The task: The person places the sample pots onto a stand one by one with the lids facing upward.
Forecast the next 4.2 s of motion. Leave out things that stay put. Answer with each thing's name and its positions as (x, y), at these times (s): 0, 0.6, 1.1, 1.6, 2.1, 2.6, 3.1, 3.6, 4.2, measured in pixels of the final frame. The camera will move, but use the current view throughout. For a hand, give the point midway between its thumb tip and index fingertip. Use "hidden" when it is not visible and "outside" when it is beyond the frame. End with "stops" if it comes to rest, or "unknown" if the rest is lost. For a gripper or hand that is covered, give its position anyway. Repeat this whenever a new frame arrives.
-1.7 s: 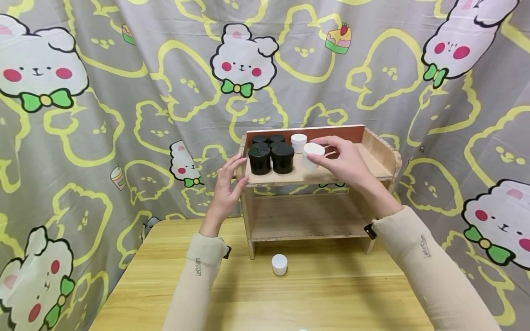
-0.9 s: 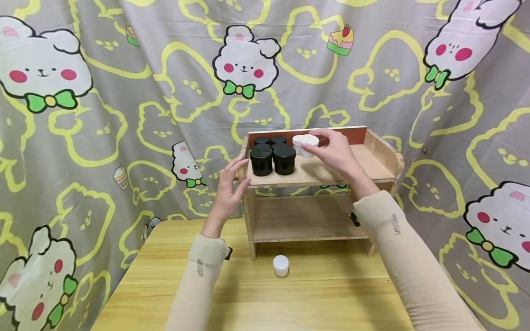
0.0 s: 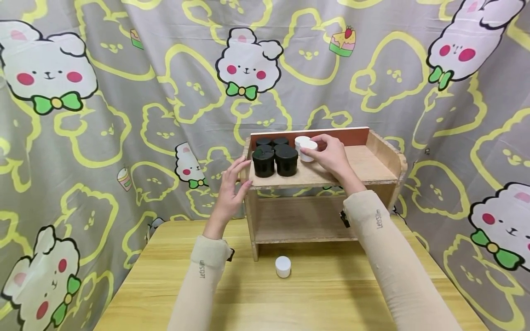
right hand: (307, 146) (307, 146) (307, 146) (308, 147) (307, 147) (312, 138) (307, 178) (290, 244) (285, 261)

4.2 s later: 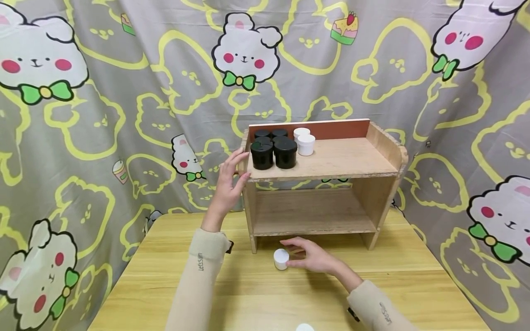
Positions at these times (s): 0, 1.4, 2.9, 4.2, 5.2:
small white sample pot: (282, 258) (284, 260) (285, 242) (294, 210) (316, 163)
right hand: (284, 255) (282, 261) (283, 243) (293, 208) (315, 158)

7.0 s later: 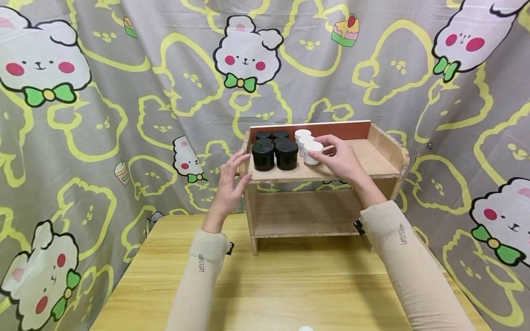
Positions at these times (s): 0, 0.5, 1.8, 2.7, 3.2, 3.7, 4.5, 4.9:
right hand: (313, 147) (313, 147) (312, 149) (312, 149) (319, 144) (328, 175) (306, 279) (307, 318)

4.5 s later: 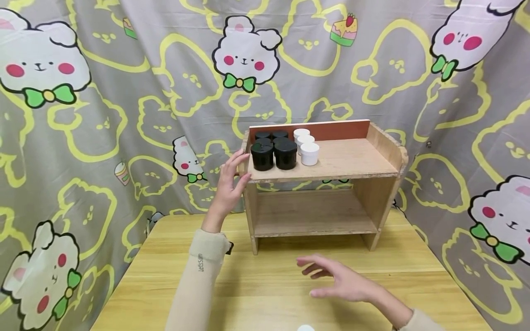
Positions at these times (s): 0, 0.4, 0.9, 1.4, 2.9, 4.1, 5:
small white sample pot: (306, 328) (306, 328) (306, 328) (304, 322) (308, 253) (319, 176) (320, 159)
right hand: (305, 278) (306, 316) outside outside (305, 253) (318, 174) (319, 154)

